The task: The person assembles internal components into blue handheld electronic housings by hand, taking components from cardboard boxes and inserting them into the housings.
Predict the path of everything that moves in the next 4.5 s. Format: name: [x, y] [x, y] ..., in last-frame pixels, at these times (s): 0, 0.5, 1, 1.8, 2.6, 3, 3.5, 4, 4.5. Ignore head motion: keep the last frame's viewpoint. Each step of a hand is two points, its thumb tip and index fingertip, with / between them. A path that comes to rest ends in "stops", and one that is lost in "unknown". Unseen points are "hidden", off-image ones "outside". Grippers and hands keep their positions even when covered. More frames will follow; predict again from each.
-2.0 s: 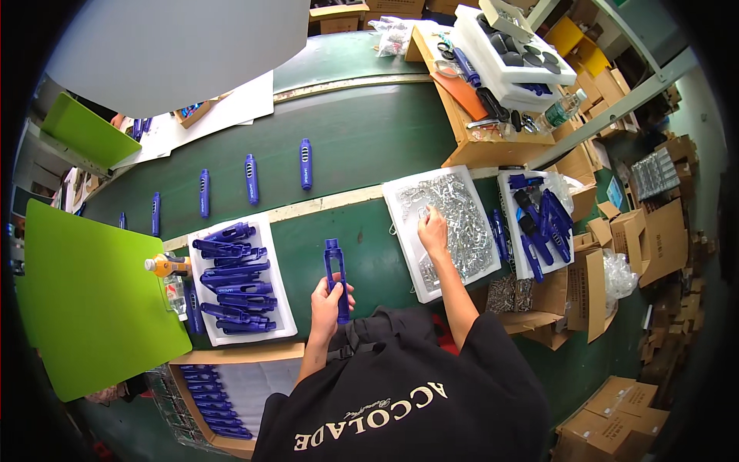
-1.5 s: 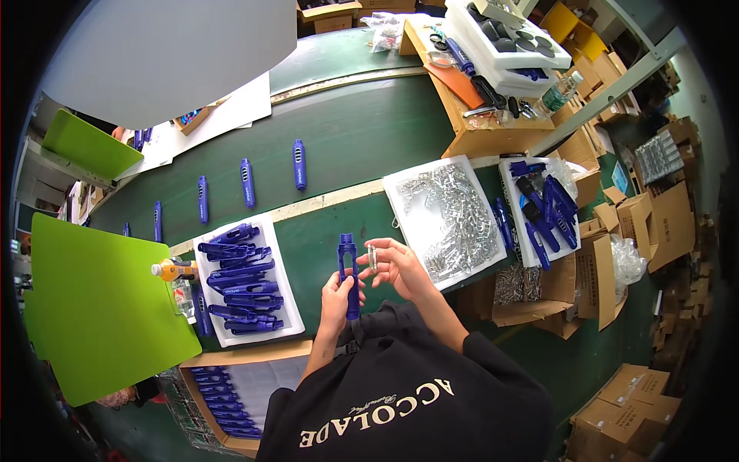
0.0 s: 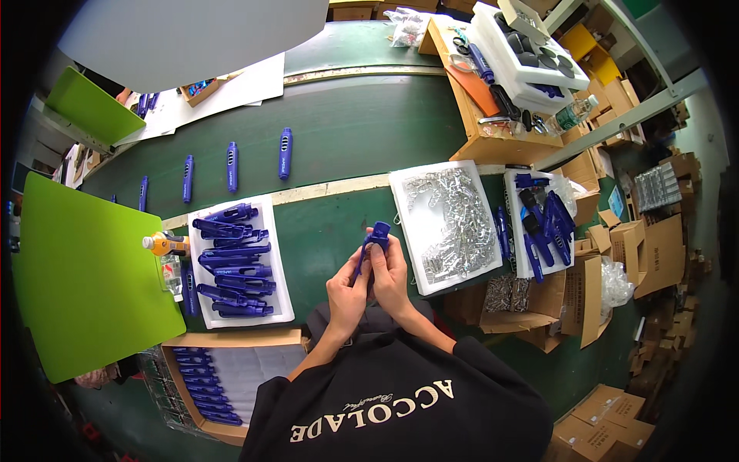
blue plastic housing: [369, 254] [375, 245] [369, 239] [311, 143] [287, 145] stops
blue plastic housing: hidden hidden hidden hidden [233, 222] [223, 220] [303, 268] [355, 253] [365, 249]
small silver trim insert: [369, 248] [377, 238] [367, 238] [311, 140] [287, 136] stops
small silver trim insert: hidden hidden hidden hidden hidden [441, 205] [410, 212] [358, 249] [362, 246]
left hand: [366, 261]/[368, 255] [368, 258]/[362, 243] [374, 266]/[360, 240] [325, 168]/[311, 165] [208, 236]/[210, 221] [197, 240]/[196, 235] [307, 277]/[304, 261] [359, 269]/[359, 250] [362, 256]/[365, 262]
right hand: [373, 248]/[369, 233] [373, 240]/[371, 233] [387, 235]/[377, 232] [403, 245]/[399, 242] [394, 248]/[390, 246] [434, 204]/[439, 206] [408, 213]/[408, 206] [366, 240]/[368, 235] [370, 239]/[378, 226]

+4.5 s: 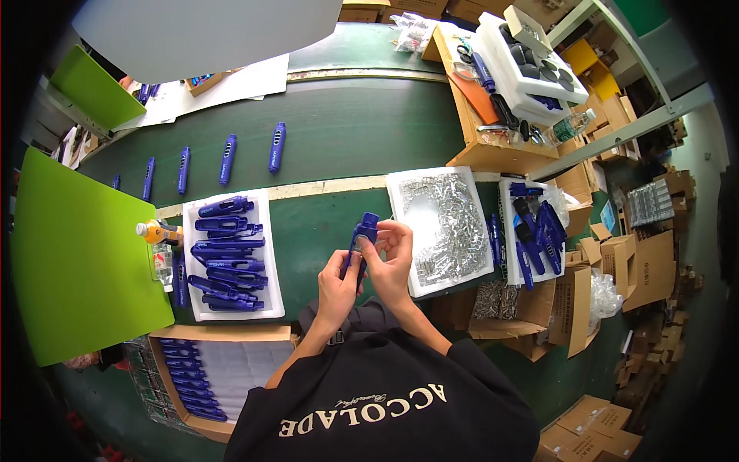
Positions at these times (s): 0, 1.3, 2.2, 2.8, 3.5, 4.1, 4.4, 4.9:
blue plastic housing: [360, 247] [371, 247] [367, 229] [360, 229] stops
small silver trim insert: [359, 244] hidden [365, 219] [356, 218] [360, 234] stops
left hand: [357, 254]/[360, 260] [373, 263]/[374, 247] [378, 261]/[360, 224] [367, 255]/[354, 231] [372, 263]/[348, 224] [375, 263]/[352, 224] [372, 266]/[350, 225] [372, 268]/[352, 236]
right hand: [367, 238]/[376, 225] [385, 222]/[373, 217] [381, 232]/[370, 226] [365, 234]/[363, 229] [375, 242]/[367, 233] stops

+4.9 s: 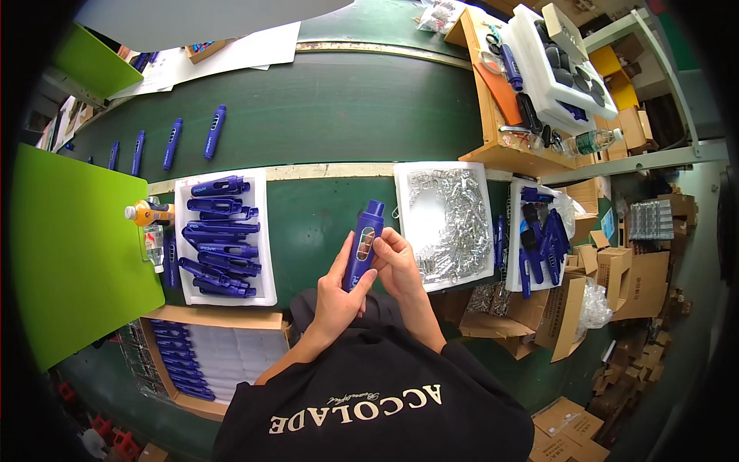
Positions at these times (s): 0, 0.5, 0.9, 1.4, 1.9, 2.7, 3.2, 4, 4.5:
blue plastic housing: [364, 245] [365, 245] [366, 224] [363, 149] [366, 123] [366, 123] [366, 123] [357, 122] [347, 142]
blue plastic housing: hidden hidden hidden hidden hidden [217, 208] [212, 227] [314, 258] [332, 266]
small silver trim insert: [365, 243] [366, 239] [368, 225] [369, 141] [366, 114] [366, 114] [366, 114] [357, 114] [346, 130]
small silver trim insert: hidden hidden hidden hidden hidden [445, 201] [416, 193] [389, 234] [363, 271]
left hand: [372, 274]/[353, 235] [365, 273]/[354, 239] [368, 261]/[361, 233] [295, 235]/[281, 215] [209, 204]/[207, 184] [210, 197]/[209, 180] [213, 232]/[213, 218] [315, 262]/[319, 251] [346, 269]/[345, 261]
right hand: [378, 241]/[374, 234] [382, 235]/[374, 235] [384, 231]/[378, 220] [365, 158]/[379, 149] [387, 149]/[394, 149] [438, 203]/[443, 202] [415, 191]/[415, 190] [360, 143]/[374, 148] [358, 279]/[359, 264]

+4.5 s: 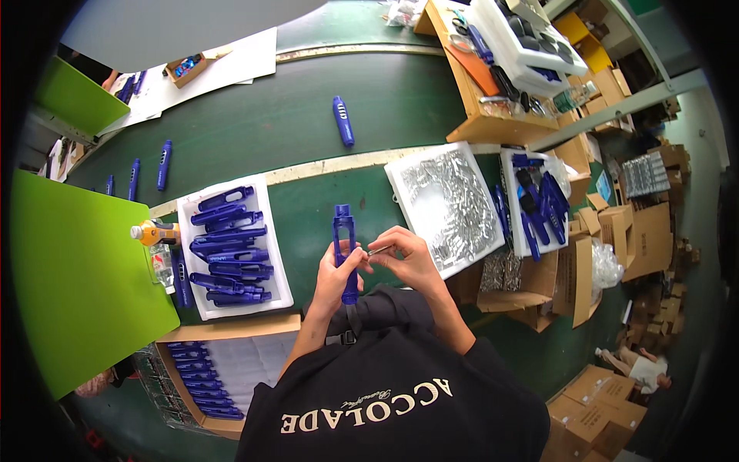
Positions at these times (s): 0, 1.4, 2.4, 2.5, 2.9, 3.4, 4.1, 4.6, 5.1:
blue plastic housing: [345, 252] [395, 259] [410, 253] [409, 250] [411, 246] [406, 241] [395, 241] [385, 249] [386, 246]
small silver trim insert: [376, 251] [398, 249] [411, 244] [410, 242] [413, 240] [407, 234] [399, 235] [411, 238] [392, 251]
left hand: [359, 251]/[357, 246] [398, 259]/[401, 260] [410, 253]/[411, 246] [410, 253]/[408, 239] [411, 253]/[409, 239] [408, 247]/[407, 237] [397, 249]/[391, 242] [391, 259]/[386, 240] [394, 264]/[394, 253]
right hand: [373, 259]/[372, 244] [403, 247]/[409, 245] [417, 239]/[406, 228] [415, 238]/[404, 227] [418, 237]/[408, 226] [411, 228]/[402, 220] [400, 243]/[406, 225] [416, 231]/[418, 222] [397, 238]/[402, 230]

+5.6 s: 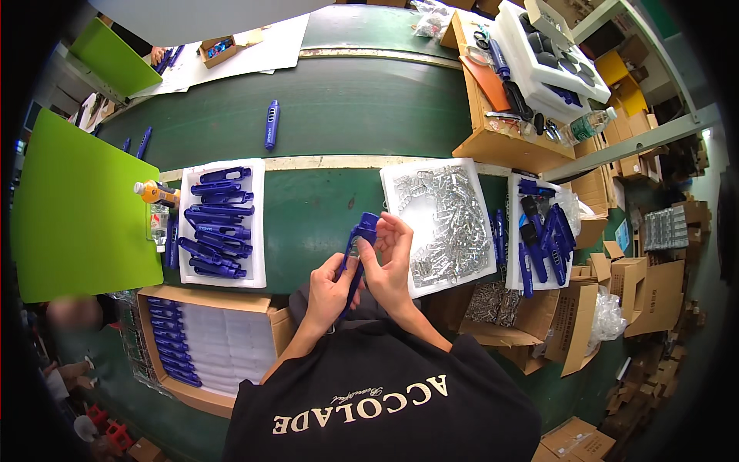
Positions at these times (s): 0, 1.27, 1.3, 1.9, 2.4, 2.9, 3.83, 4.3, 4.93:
blue plastic housing: [357, 251] [371, 241] [371, 241] [367, 239] [361, 239] [348, 229] [370, 119] [358, 122] [358, 122]
blue plastic housing: hidden hidden hidden hidden hidden hidden hidden [219, 195] [325, 240]
small silver trim insert: [356, 246] hidden hidden hidden [359, 237] [347, 228] [369, 110] [356, 111] [356, 111]
left hand: [353, 257]/[357, 273] [363, 252]/[368, 247] [363, 252]/[368, 246] [359, 248]/[355, 231] [367, 267]/[348, 229] [362, 265]/[346, 228] [212, 220]/[206, 205] [211, 202]/[207, 197] [325, 244]/[312, 223]
right hand: [362, 239]/[377, 216] [375, 233]/[364, 227] [375, 233]/[365, 227] [367, 224]/[356, 226] [373, 230]/[370, 221] [364, 231]/[360, 223] [382, 119]/[392, 117] [396, 175]/[398, 172] [334, 276]/[338, 245]

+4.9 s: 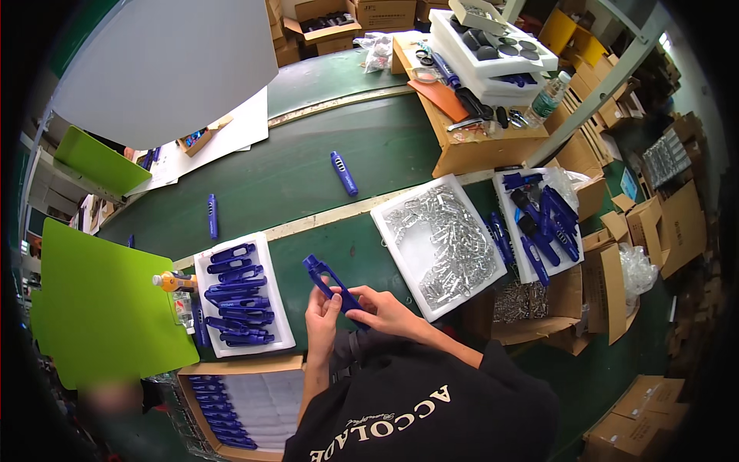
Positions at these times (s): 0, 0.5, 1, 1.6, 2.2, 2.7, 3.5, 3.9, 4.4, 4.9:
blue plastic housing: [334, 291] [327, 306] [341, 307] [355, 306] [359, 302] [372, 294] [366, 284] [366, 288] [361, 283] [355, 253]
small silver trim insert: hidden hidden [423, 244] [358, 304] [358, 298] hidden hidden [368, 288] [361, 281] [357, 241]
left hand: [334, 295]/[319, 278] [328, 306]/[333, 295] [347, 312]/[350, 298] [359, 327]/[360, 301] [358, 307]/[366, 313] [370, 305]/[367, 290] [370, 303]/[367, 288] [379, 312]/[354, 280] [373, 304]/[352, 277] [333, 295]/[316, 279]
right hand: [349, 320]/[346, 292] [426, 234]/[429, 226] [421, 243]/[422, 232] [368, 293]/[369, 288] [361, 292]/[366, 269] [373, 288]/[369, 273] [365, 271]/[358, 260] [378, 280]/[368, 273] [369, 276]/[366, 268] [349, 250]/[361, 234]

